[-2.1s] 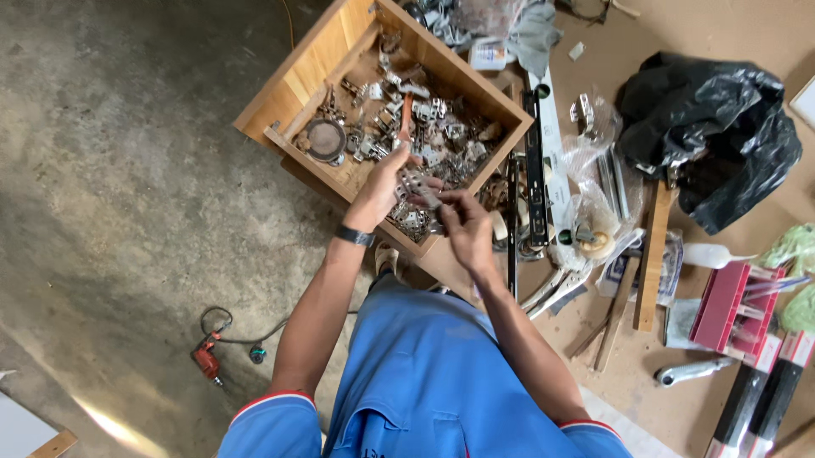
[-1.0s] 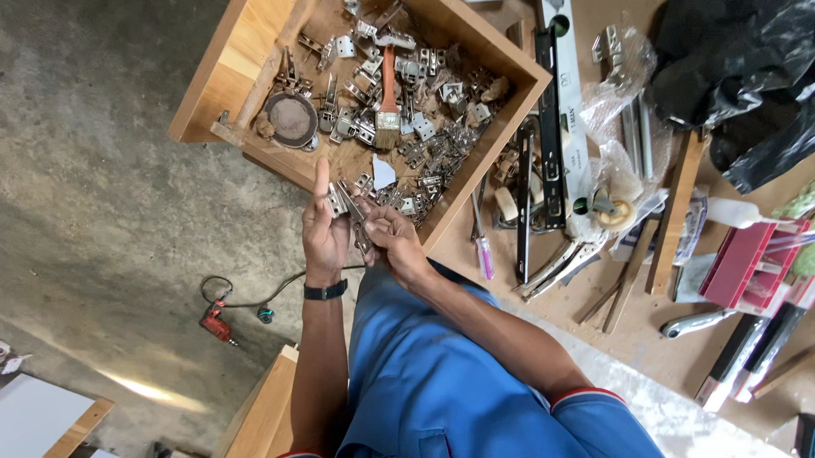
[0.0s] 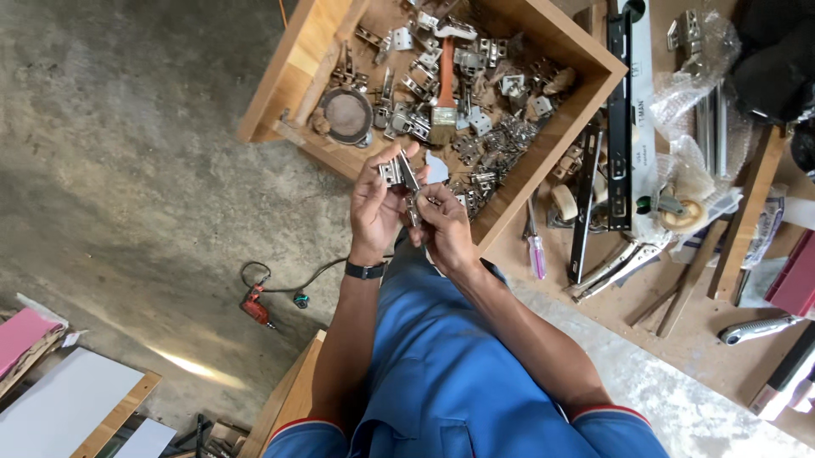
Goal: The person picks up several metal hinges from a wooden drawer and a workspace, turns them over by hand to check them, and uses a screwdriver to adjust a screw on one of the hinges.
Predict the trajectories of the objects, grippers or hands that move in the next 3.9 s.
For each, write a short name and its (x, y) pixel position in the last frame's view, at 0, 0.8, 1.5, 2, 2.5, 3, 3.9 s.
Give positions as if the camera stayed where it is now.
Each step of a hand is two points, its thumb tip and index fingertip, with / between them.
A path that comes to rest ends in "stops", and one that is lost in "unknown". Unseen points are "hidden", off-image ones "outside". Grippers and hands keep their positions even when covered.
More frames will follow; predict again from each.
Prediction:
silver metal cabinet hinge: (402, 182) (344, 122) (312, 115) (316, 110) (307, 111) (309, 108) (315, 110)
left hand: (376, 174)/(392, 141) (343, 126)/(334, 104) (293, 118)/(309, 118) (301, 116)/(310, 112) stops
right hand: (420, 198)/(420, 195) (441, 185)/(437, 181) (396, 147)/(391, 131) (399, 144)/(403, 119) (493, 122)/(496, 105) (492, 27)/(504, 20) (467, 198)/(463, 178)

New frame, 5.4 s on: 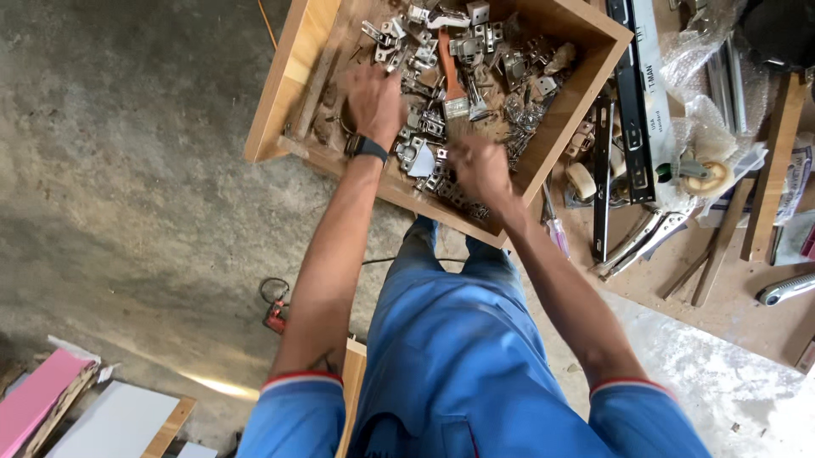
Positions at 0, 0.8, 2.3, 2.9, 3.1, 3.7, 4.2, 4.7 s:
silver metal cabinet hinge: hidden hidden (557, 241) (623, 262) (621, 266) (637, 290) (552, 293) (493, 282)
purple-handled screwdriver: (554, 226) (554, 226) (554, 226) (554, 226) (554, 226) (546, 217) (539, 209) (573, 198)
left hand: (397, 87)/(398, 79) (361, 99)/(355, 67) (549, 226)/(541, 219) (631, 271)/(673, 259) (617, 262)/(659, 250) (677, 385)/(654, 247) (509, 348)/(552, 207) (449, 334)/(489, 211)
right hand: (453, 145)/(451, 137) (426, 163)/(432, 152) (558, 268)/(570, 249) (627, 243)/(598, 270) (622, 248)/(598, 275) (620, 303)/(613, 289) (550, 269)/(559, 228) (598, 249)/(590, 236)

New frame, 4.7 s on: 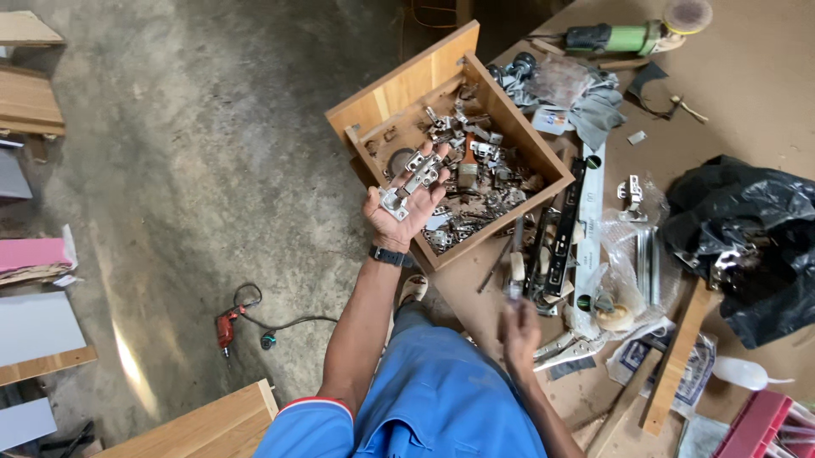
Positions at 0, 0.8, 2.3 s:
silver metal cabinet hinge: (409, 186) (413, 186) (437, 195)
purple-handled screwdriver: (516, 290) (501, 258) (565, 246)
left hand: (367, 192)/(427, 144) (382, 201)/(440, 145) (411, 217)/(462, 161)
right hand: (508, 307)/(509, 299) (516, 286)/(517, 268) (624, 262)/(597, 249)

